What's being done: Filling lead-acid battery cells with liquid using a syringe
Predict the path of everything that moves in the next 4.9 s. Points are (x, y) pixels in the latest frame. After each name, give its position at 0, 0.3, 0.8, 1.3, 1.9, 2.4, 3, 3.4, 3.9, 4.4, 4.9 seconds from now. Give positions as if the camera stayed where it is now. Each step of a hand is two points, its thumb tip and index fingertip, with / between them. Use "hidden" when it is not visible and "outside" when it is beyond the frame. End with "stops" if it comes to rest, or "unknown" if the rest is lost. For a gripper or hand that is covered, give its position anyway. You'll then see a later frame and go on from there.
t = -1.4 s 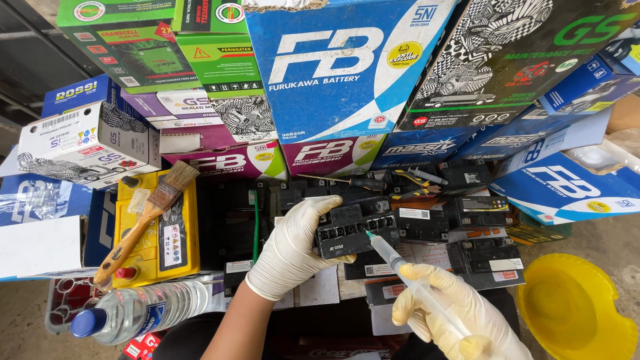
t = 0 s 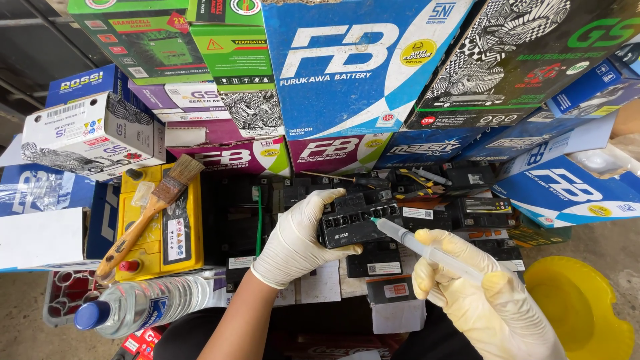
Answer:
clear plastic syringe: (432, 253) (432, 254) (431, 252) (429, 252) (438, 190) (449, 172) (417, 147) (399, 167) (391, 176) (385, 177) (387, 154)
right hand: (500, 267)/(420, 237) (500, 269)/(419, 238) (498, 265)/(420, 237) (484, 309)/(411, 230) (454, 182)/(443, 184) (468, 151)/(471, 106) (425, 120)/(425, 79) (447, 98)/(411, 79) (436, 96)/(401, 80) (429, 92)/(389, 79) (402, 117)/(384, 114)

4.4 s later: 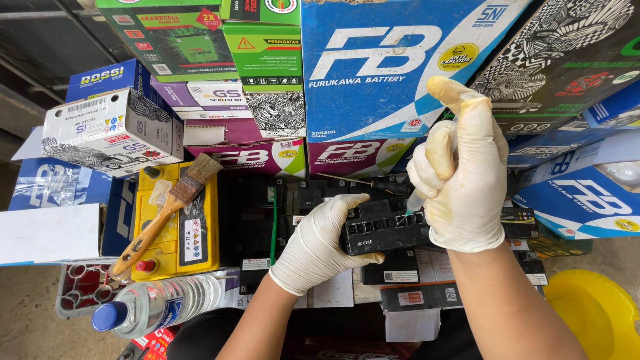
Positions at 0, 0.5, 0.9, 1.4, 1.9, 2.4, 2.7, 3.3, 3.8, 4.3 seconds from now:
clear plastic syringe: (421, 189) (427, 165) (421, 172) (422, 168) (421, 168) (423, 152) (422, 161) (418, 167) (425, 167) (426, 157)
right hand: (477, 101)/(430, 85) (447, 127)/(426, 123) (440, 118)/(407, 127) (445, 111)/(410, 114) (447, 104)/(413, 107) (439, 108)/(429, 103) (445, 101)/(418, 109) (446, 93)/(412, 102) (477, 88)/(440, 91) (459, 110)/(433, 107)

